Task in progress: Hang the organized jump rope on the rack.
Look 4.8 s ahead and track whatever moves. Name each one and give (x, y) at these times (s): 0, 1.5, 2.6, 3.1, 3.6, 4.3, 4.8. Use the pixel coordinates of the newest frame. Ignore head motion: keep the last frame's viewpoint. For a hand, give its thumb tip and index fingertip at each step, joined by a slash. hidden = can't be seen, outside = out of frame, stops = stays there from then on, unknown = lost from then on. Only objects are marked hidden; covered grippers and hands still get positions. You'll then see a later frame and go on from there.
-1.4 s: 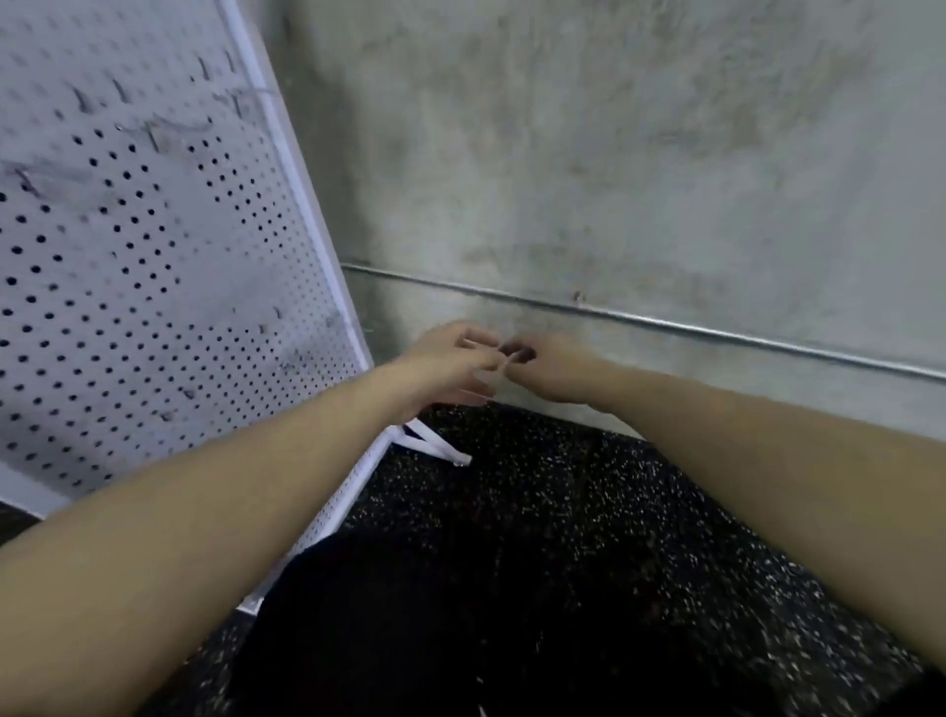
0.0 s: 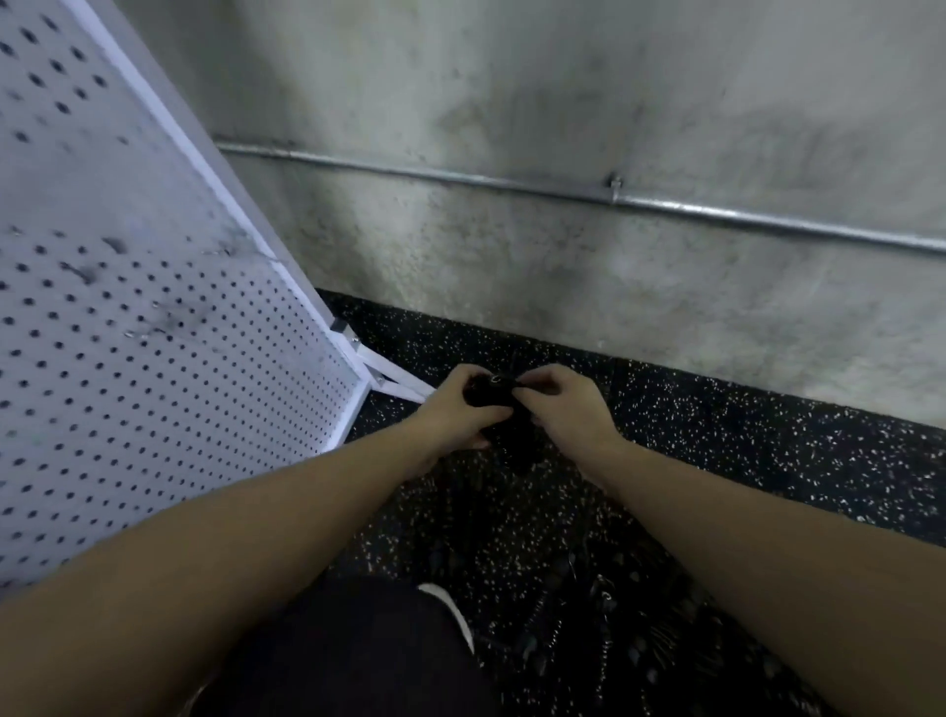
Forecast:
bundled black jump rope: hidden hidden hidden (654, 519) (632, 470) (317, 175) hidden

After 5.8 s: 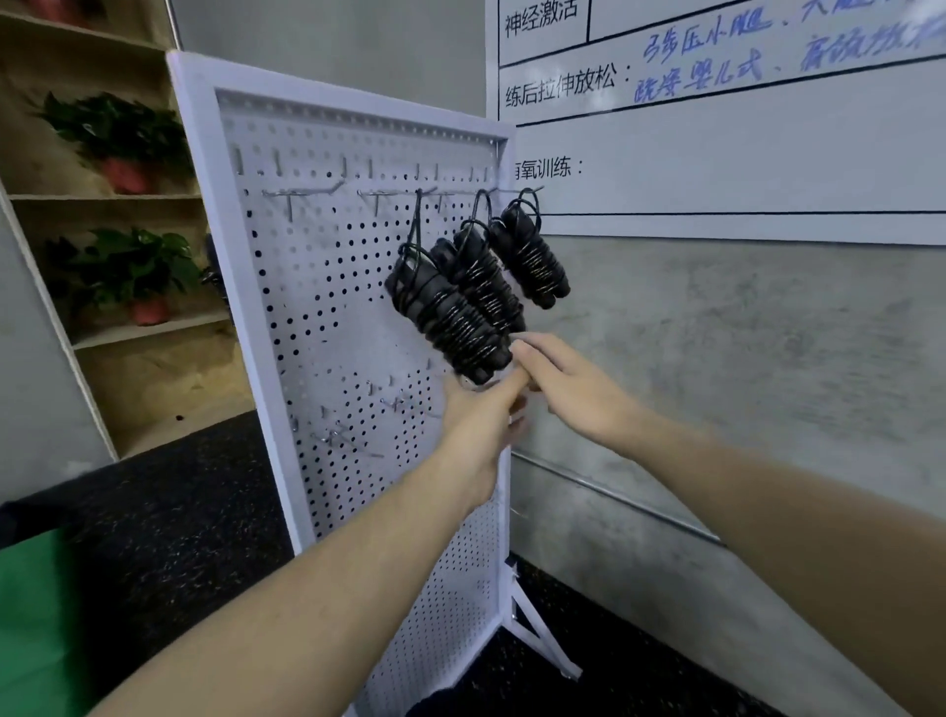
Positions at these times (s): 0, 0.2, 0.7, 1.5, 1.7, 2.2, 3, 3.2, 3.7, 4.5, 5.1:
bundled black jump rope: hidden hidden hidden outside outside (648, 606) (452, 350) (430, 300) (403, 309) (365, 309) (365, 309)
left hand: (537, 364)/(484, 355) (604, 448)/(571, 447) outside outside outside (651, 578)/(637, 570) (423, 314)/(403, 313) (401, 252)/(377, 253) (373, 282)/(334, 282) (693, 665)/(684, 663) outside
right hand: (516, 337)/(503, 333) (586, 426)/(574, 418) outside outside outside (658, 636)/(663, 592) (454, 356)/(453, 312) (426, 299)/(430, 257) (387, 318)/(395, 272) (716, 684)/(702, 656) outside

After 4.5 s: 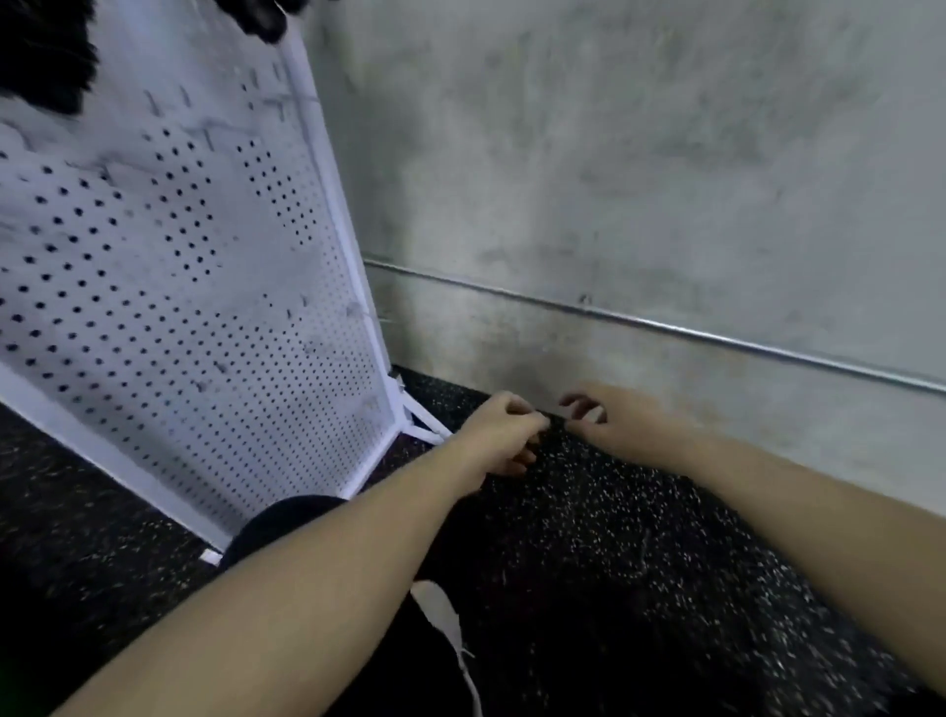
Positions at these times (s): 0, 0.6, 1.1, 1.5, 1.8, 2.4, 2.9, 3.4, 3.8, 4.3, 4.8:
bundled black jump rope: hidden (558, 583) (556, 568) (565, 478) (548, 416) (424, 346) (180, 338) (126, 332) (99, 325) stops
left hand: (545, 415)/(538, 415) (548, 597)/(535, 557) (564, 590)/(538, 557) (583, 474)/(552, 454) (569, 409)/(542, 390) (454, 371)/(441, 324) (233, 366)/(193, 300) (167, 355)/(132, 299) (209, 369)/(176, 389) (493, 379)/(485, 384) (633, 574)/(620, 554)
right hand: (566, 425)/(557, 406) (587, 566)/(583, 555) (584, 537)/(580, 534) (582, 465)/(586, 464) (571, 404)/(567, 407) (391, 340)/(421, 277) (87, 348)/(132, 247) (12, 335)/(62, 243) (113, 347)/(161, 252) (492, 398)/(500, 369) (651, 572)/(648, 554)

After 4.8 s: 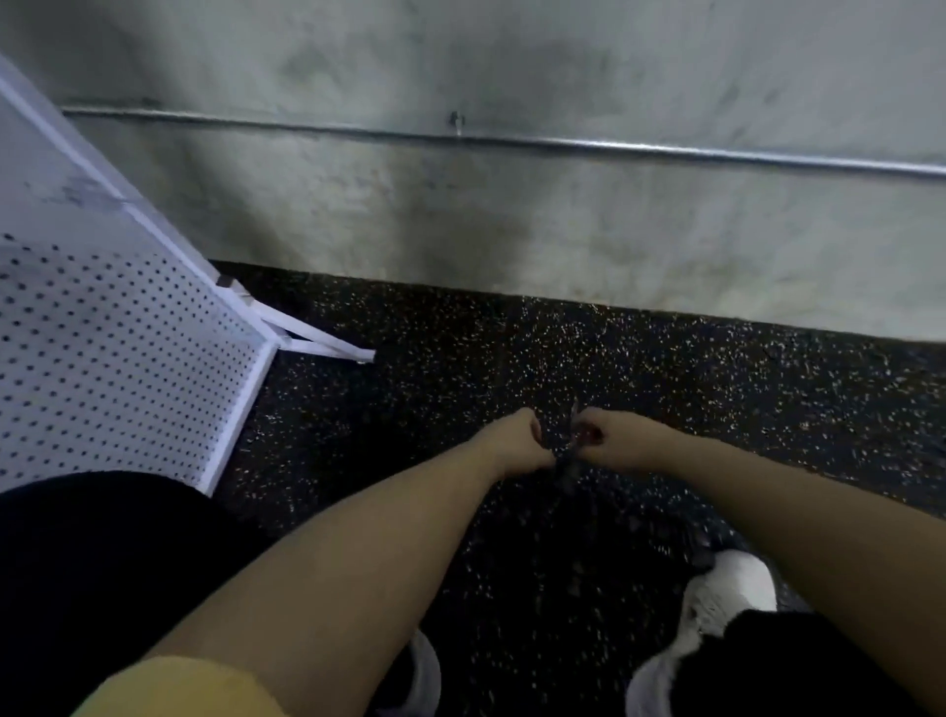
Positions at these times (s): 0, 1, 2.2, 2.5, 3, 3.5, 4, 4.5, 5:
bundled black jump rope: hidden (530, 382) outside outside outside stops
bundled black jump rope: hidden hidden hidden hidden hidden (526, 551) (526, 551) (526, 555) (510, 397)
left hand: (554, 458)/(539, 438) (546, 398)/(524, 358) outside outside outside (476, 360)/(459, 352) (535, 526)/(530, 491) (516, 523)/(522, 511) (499, 382)/(491, 352)
right hand: (574, 451)/(570, 428) (559, 348)/(563, 338) unknown

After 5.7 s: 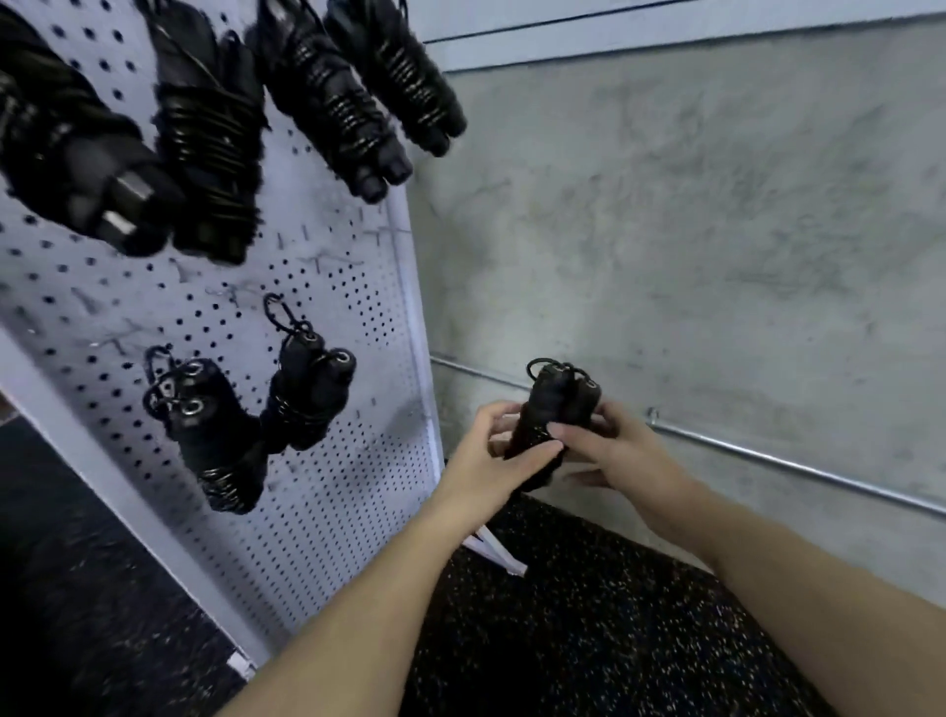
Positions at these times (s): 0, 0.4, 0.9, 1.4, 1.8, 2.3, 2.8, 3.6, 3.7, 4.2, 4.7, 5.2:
bundled black jump rope: (550, 426) (440, 334) (390, 311) (387, 305) (384, 320) (368, 341) stops
bundled black jump rope: outside outside outside outside outside outside outside outside outside outside (769, 663) (573, 444)
left hand: (557, 443)/(533, 408) (465, 361)/(436, 347) (415, 330)/(381, 316) (413, 325)/(371, 314) (416, 331)/(368, 339) (585, 474)/(568, 462) outside/(711, 705) outside outside outside (748, 646)/(752, 598) (574, 424)/(552, 405)
right hand: (551, 433)/(558, 417) (428, 330)/(452, 291) (380, 308)/(403, 263) (386, 301)/(400, 264) (376, 316)/(384, 269) (575, 436)/(577, 402) outside/(766, 705) outside outside outside (767, 610)/(779, 608) (577, 438)/(579, 393)

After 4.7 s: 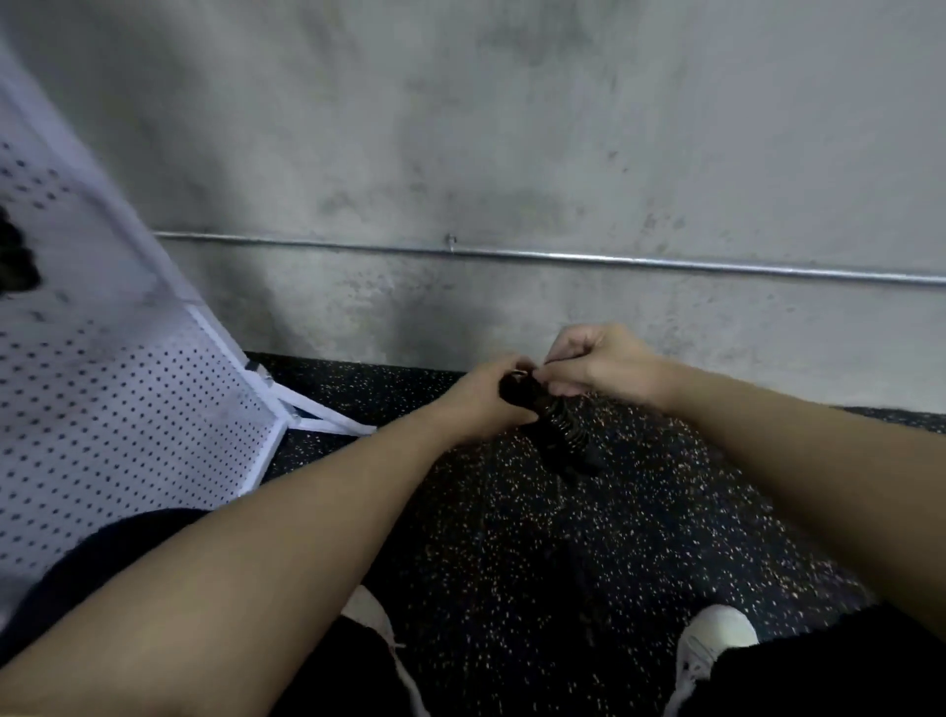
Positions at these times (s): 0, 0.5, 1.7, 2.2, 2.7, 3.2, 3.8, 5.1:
bundled black jump rope: (547, 423) (296, 266) (52, 123) stops
bundled black jump rope: (576, 599) (576, 599) (576, 599) (576, 599) (558, 555) (537, 527) (422, 386) (223, 344)
left hand: (534, 417)/(537, 377) (304, 244)/(265, 223) (164, 168)/(159, 191) (465, 445)/(453, 441) (544, 540)/(532, 526) (553, 536)/(529, 501) (424, 364)/(396, 348) (221, 337)/(204, 348)
right hand: (541, 381)/(550, 376) (311, 260)/(303, 204) (231, 204)/(205, 137) (495, 455)/(492, 419) (552, 556)/(557, 520) (535, 510)/(529, 500) (422, 348)/(434, 332) (250, 356)/(219, 320)

